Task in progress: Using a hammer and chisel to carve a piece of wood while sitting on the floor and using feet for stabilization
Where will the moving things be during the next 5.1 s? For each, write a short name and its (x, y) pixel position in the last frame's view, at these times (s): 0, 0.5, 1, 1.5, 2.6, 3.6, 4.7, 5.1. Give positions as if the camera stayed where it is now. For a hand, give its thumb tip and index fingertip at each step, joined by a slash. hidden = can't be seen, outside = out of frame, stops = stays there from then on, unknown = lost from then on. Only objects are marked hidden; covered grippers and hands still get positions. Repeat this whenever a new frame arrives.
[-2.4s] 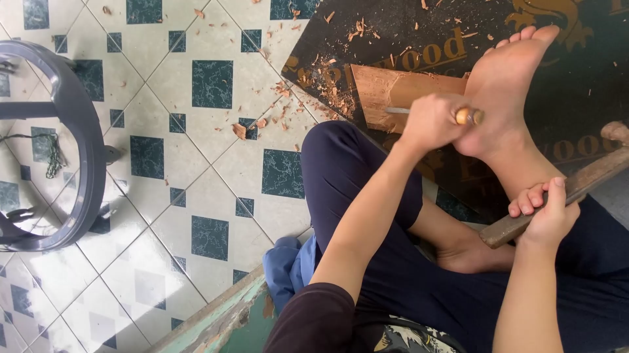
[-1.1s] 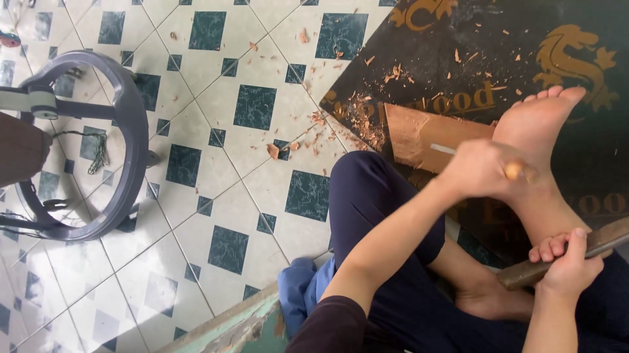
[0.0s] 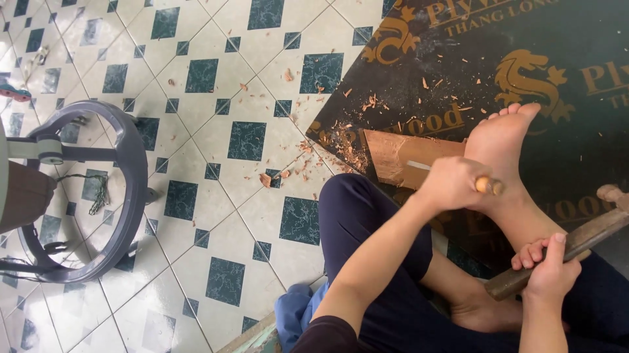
chisel with wooden handle: (457, 176) (439, 168) (432, 165) (448, 164) (439, 162) (441, 166) (424, 156) (428, 155)
claw hammer with wooden handle: (575, 245) (576, 244) (574, 245) (572, 247) (574, 244) (570, 244) (558, 246) (480, 209)
left hand: (491, 192)/(469, 188) (476, 169)/(456, 179) (470, 163)/(447, 173) (481, 162)/(458, 169) (471, 163)/(449, 168) (474, 174)/(452, 175) (459, 153)/(443, 165) (452, 159)/(447, 162)
right hand: (558, 232)/(540, 251) (556, 232)/(541, 250) (555, 232)/(541, 255) (555, 234)/(540, 256) (555, 233)/(542, 249) (553, 230)/(543, 245) (539, 233)/(536, 253) (456, 223)/(462, 237)

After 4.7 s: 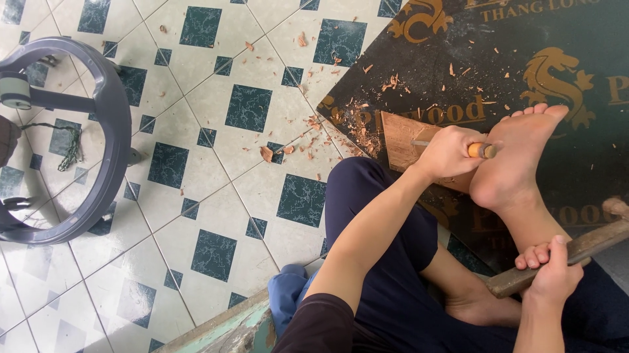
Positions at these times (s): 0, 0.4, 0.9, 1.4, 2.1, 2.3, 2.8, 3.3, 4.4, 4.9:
chisel with wooden handle: (455, 147) (455, 147) (453, 151) (454, 146) (455, 146) (453, 149) (447, 145) (446, 145) (444, 144) (435, 142)
claw hammer with wooden handle: (573, 252) (516, 210) (516, 217) (543, 230) (562, 236) (539, 225) (510, 218) (537, 229) (509, 221) (492, 214)
left hand: (498, 149)/(473, 159) (481, 153)/(475, 156) (485, 158)/(469, 163) (479, 151)/(465, 154) (478, 151)/(465, 154) (480, 153)/(466, 161) (476, 153)/(462, 158) (477, 151)/(467, 157) (474, 150)/(461, 154) (455, 150)/(453, 153)
right hand: (553, 238)/(549, 257) (486, 222)/(492, 238) (484, 227)/(494, 245) (506, 233)/(505, 247) (518, 235)/(527, 265) (503, 229)/(509, 245) (481, 227)/(497, 247) (486, 230)/(503, 251) (477, 230)/(485, 235) (467, 221)/(479, 239)

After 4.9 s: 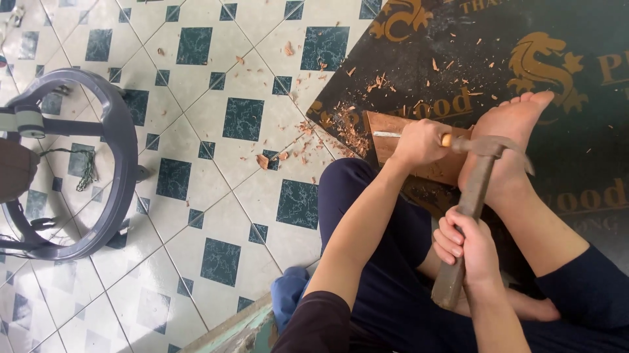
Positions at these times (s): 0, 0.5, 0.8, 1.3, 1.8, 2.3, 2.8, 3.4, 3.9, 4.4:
chisel with wooden handle: (421, 138) (440, 136) (440, 133) (438, 128) (429, 129) (421, 125) (430, 125) (422, 125) (422, 125) (442, 134)
claw hammer with wooden handle: (470, 206) (518, 215) (517, 211) (507, 193) (498, 186) (481, 176) (492, 187) (496, 182) (481, 189) (525, 208)
left hand: (441, 144)/(439, 148) (465, 142)/(454, 145) (470, 134)/(456, 142) (467, 126)/(457, 134) (455, 131)/(448, 136) (447, 130)/(444, 132) (462, 125)/(444, 132) (448, 128)/(438, 133) (443, 131)/(441, 134) (470, 134)/(454, 141)
right hand: (447, 215)/(458, 232) (481, 223)/(485, 236) (488, 219)/(496, 234) (484, 199)/(497, 214) (475, 194)/(489, 208) (460, 189)/(475, 202) (468, 196)/(481, 210) (472, 192)/(484, 204) (457, 198)/(465, 209) (488, 215)/(498, 226)

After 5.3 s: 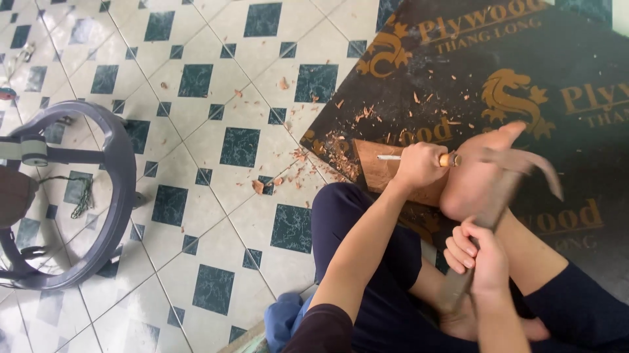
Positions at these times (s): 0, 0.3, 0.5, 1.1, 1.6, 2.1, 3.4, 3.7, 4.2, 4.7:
chisel with wooden handle: (420, 159) (419, 159) (415, 156) (406, 156) (421, 157) (420, 155) (409, 151) (406, 151) (414, 156) (407, 153)
claw hammer with wooden handle: (486, 221) (488, 225) (482, 222) (464, 215) (474, 226) (490, 217) (469, 211) (473, 209) (480, 219) (466, 218)
left hand: (450, 158)/(432, 166) (456, 156)/(433, 167) (444, 157)/(429, 164) (429, 163)/(425, 160) (445, 164)/(439, 164) (444, 160)/(437, 161) (432, 157)/(427, 156) stops
right hand: (462, 232)/(474, 239) (460, 229)/(470, 245) (455, 223)/(467, 241) (444, 218)/(453, 237) (455, 231)/(460, 245) (469, 221)/(476, 240) (451, 213)/(459, 229) (451, 211)/(461, 229) (455, 216)/(461, 237) (446, 216)/(453, 235)

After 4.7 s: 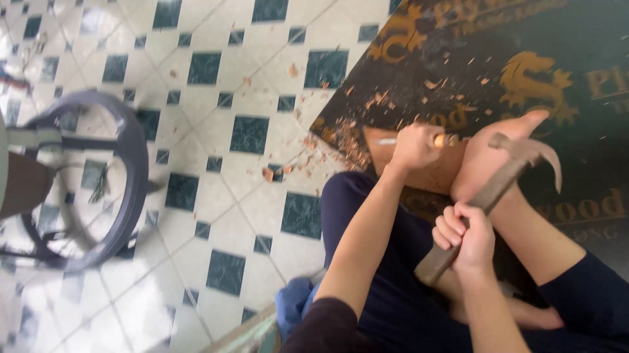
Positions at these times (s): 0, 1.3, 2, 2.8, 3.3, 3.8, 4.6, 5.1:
chisel with wooden handle: (418, 141) (411, 141) (418, 137) (424, 139) (438, 143) (433, 137) stops
claw hammer with wooden handle: (479, 206) (467, 203) (471, 198) (485, 200) (502, 211) (526, 217) (510, 213) (537, 200)
left hand: (443, 148)/(437, 145) (434, 148)/(430, 146) (444, 146)/(440, 143) (448, 149)/(443, 148) (464, 150)/(450, 153) (458, 143)/(449, 147) (460, 143)/(451, 148) (467, 132)/(447, 141)
right hand: (457, 205)/(465, 223) (448, 209)/(455, 222) (454, 206)/(460, 219) (469, 203)/(471, 215) (491, 206)/(475, 226) (496, 219)/(501, 231) (484, 221)/(492, 230) (511, 209)/(516, 224)

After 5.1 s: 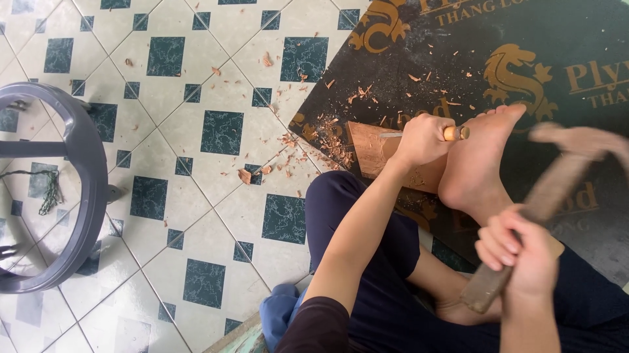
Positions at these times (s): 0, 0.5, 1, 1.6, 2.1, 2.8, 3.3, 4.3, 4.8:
chisel with wooden handle: (425, 134) (424, 134) (419, 139) (413, 134) (426, 138) (415, 134) (410, 133) (419, 142) (414, 140)
claw hammer with wooden handle: (538, 211) (538, 205) (542, 220) (550, 224) (548, 217) (481, 199) (483, 200) (513, 208) (472, 217)
left hand: (457, 132)/(437, 140) (453, 134)/(437, 142) (443, 144)/(434, 149) (437, 140)/(428, 144) (455, 141)/(438, 144) (443, 137)/(431, 143) (435, 137)/(424, 142) (446, 150)/(440, 149) (444, 149)/(435, 148)
right hand: (510, 219)/(516, 236) (498, 220)/(514, 233) (512, 229)/(520, 245) (521, 227)/(518, 239) (519, 220)/(515, 238) (460, 204)/(473, 224) (457, 202)/(466, 221) (477, 205)/(489, 237) (449, 218)/(456, 236)

